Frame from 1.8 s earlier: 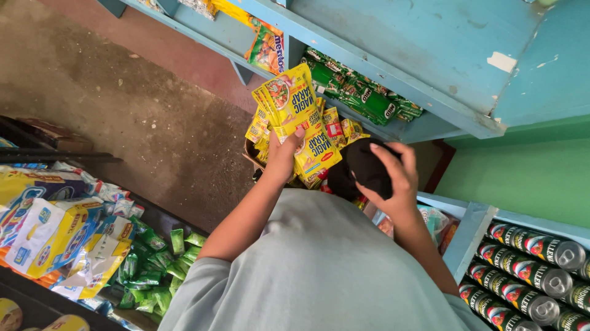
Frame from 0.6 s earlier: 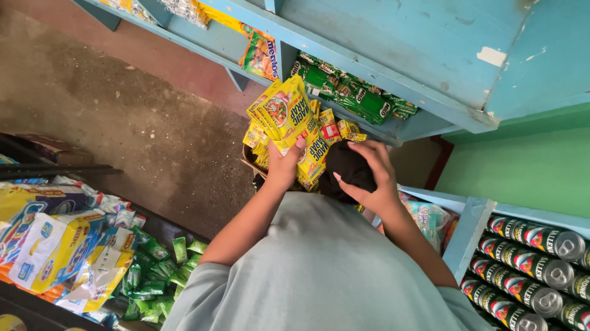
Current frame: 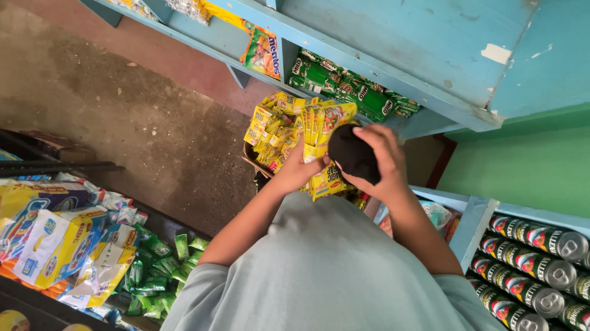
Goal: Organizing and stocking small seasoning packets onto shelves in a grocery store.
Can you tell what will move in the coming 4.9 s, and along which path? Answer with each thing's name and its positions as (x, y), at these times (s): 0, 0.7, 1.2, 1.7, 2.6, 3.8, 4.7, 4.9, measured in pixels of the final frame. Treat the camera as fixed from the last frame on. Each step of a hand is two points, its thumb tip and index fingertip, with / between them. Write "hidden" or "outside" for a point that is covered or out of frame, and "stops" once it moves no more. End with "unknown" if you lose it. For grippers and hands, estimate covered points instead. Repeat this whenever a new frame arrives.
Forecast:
black cloth: (353, 154) (337, 161) (332, 161) (358, 148) (329, 133) (282, 77) (297, 126) (286, 119)
yellow Magic Sarap packet bundle: (324, 147) (315, 138) (315, 136) (312, 148) (301, 133) (259, 95) (262, 81) (269, 74)
left hand: (326, 163)/(325, 137) (298, 119)/(311, 109) (305, 140)/(307, 121) (307, 147)/(305, 123) (302, 94)/(312, 96) (250, 64)/(275, 86) (243, 46)/(271, 70) (266, 67)/(270, 56)
right hand: (340, 165)/(355, 127) (326, 179)/(332, 140) (321, 179)/(323, 142) (340, 155)/(356, 124) (315, 154)/(327, 114) (273, 98)/(299, 63) (292, 124)/(316, 111) (307, 102)/(310, 94)

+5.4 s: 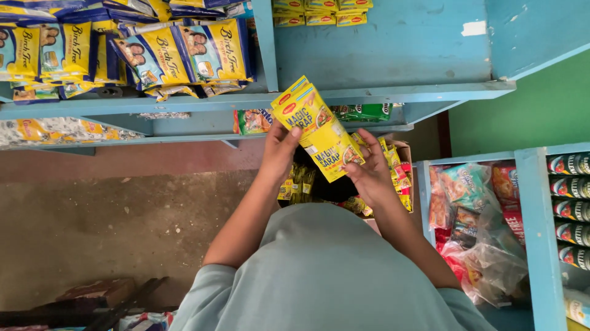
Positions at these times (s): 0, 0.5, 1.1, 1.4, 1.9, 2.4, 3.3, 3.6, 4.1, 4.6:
yellow Magic Sarap packet bundle: (317, 130) (349, 148) (350, 156) (345, 145) outside outside hidden hidden hidden hidden
yellow Magic Sarap packet bundle: (383, 156) (383, 156) (383, 156) (383, 156) (383, 156) (383, 156) (379, 142) (381, 143) (343, 158) (333, 167)
left hand: (297, 131)/(297, 118) (307, 170)/(300, 159) (320, 172)/(320, 177) (298, 126)/(308, 104) (316, 109)/(321, 67) (315, 103)/(321, 61) (318, 102)/(322, 61) (320, 101)/(326, 60) (343, 142)/(329, 111) (310, 161)/(306, 135)
right hand: (346, 167)/(359, 132) (394, 159)/(404, 137) (392, 146)/(387, 116) (381, 148)/(371, 127) outside outside (382, 155)/(391, 158) (389, 157)/(397, 158) (363, 182)/(369, 169) (346, 190)/(373, 160)

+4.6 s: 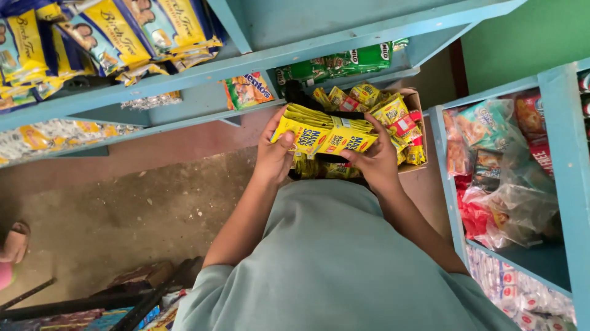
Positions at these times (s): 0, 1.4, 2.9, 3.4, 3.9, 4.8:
black cloth: (332, 156) (335, 159) (372, 144) (366, 155) (369, 193) (383, 164)
yellow Magic Sarap packet bundle: (324, 134) (278, 157) (315, 139) (306, 137) (309, 154) (288, 144)
left hand: (293, 133)/(287, 106) (258, 165)/(246, 151) (294, 152)/(289, 127) (269, 152)/(271, 136) (262, 157)/(278, 131) (259, 132)/(310, 124)
right hand: (340, 156)/(365, 119) (323, 151)/(326, 143) (390, 114)/(402, 94) (371, 122)/(378, 106) (359, 163)/(354, 127) (425, 185)/(413, 139)

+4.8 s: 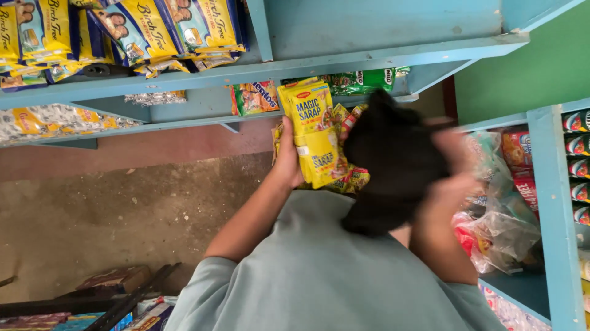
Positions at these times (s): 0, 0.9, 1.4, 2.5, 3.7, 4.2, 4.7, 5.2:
black cloth: (395, 164) (353, 153) (356, 139) (358, 169) stops
yellow Magic Sarap packet bundle: (312, 131) (318, 176) (312, 162) (297, 177) (331, 148) (354, 116) (345, 126) (391, 126)
left hand: (283, 118)/(332, 117) (338, 172)/(330, 159) (319, 166)/(319, 148) (292, 180)/(302, 166) (325, 177)/(338, 145) (337, 150)/(327, 125) (337, 142)/(328, 133) (373, 105)/(364, 89)
right hand: (450, 174)/(433, 136) (333, 162)/(351, 131) (338, 153)/(357, 126) (345, 140)/(348, 123) (346, 146)/(353, 124) (371, 110)/(384, 99) (366, 110)/(376, 97) (406, 130)/(401, 100)

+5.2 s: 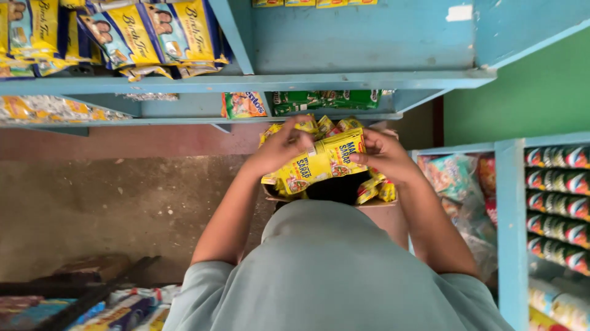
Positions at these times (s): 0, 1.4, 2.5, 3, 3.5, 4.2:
yellow Magic Sarap packet bundle: (320, 163) outside hidden hidden (399, 4) (399, 4)
yellow Magic Sarap packet bundle: hidden (287, 176) (287, 176) (287, 169) (287, 181) (303, 174)
left hand: (309, 139)/(309, 119) (288, 183)/(286, 175) (284, 225)/(287, 227) (282, 214)/(279, 211) (279, 176)/(271, 174) (291, 168)/(286, 159)
right hand: (351, 161)/(350, 131) outside (285, 165)/(280, 165) (292, 163)/(287, 159) (313, 187)/(303, 177) (350, 144)/(356, 133)

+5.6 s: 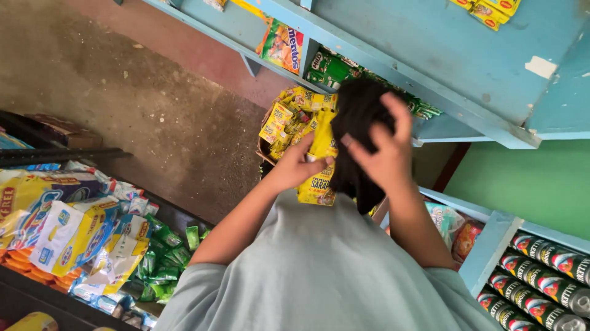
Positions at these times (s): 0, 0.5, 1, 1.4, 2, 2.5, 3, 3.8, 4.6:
black cloth: (360, 138) (360, 168) (372, 140) (372, 139) (382, 170) (382, 184) (389, 195) (392, 185) (344, 131)
yellow Magic Sarap packet bundle: (320, 161) (307, 117) (320, 114) (319, 114) (329, 168) (332, 182) (336, 195) (337, 179) (323, 185)
left hand: (327, 161)/(327, 137) (304, 115)/(295, 94) (322, 96)/(303, 82) (325, 103)/(301, 91) (323, 164)/(322, 135) (324, 180)/(329, 156) (330, 197)/(342, 165) (326, 185)/(337, 173) (323, 163)/(325, 144)
right hand: (346, 134)/(369, 130) (346, 170)/(353, 155) (343, 158)/(343, 149) (348, 158)/(343, 151) (376, 149)/(378, 121) (361, 178)/(360, 154) (369, 186)/(370, 180) (368, 168)/(373, 160) (334, 143)/(357, 118)

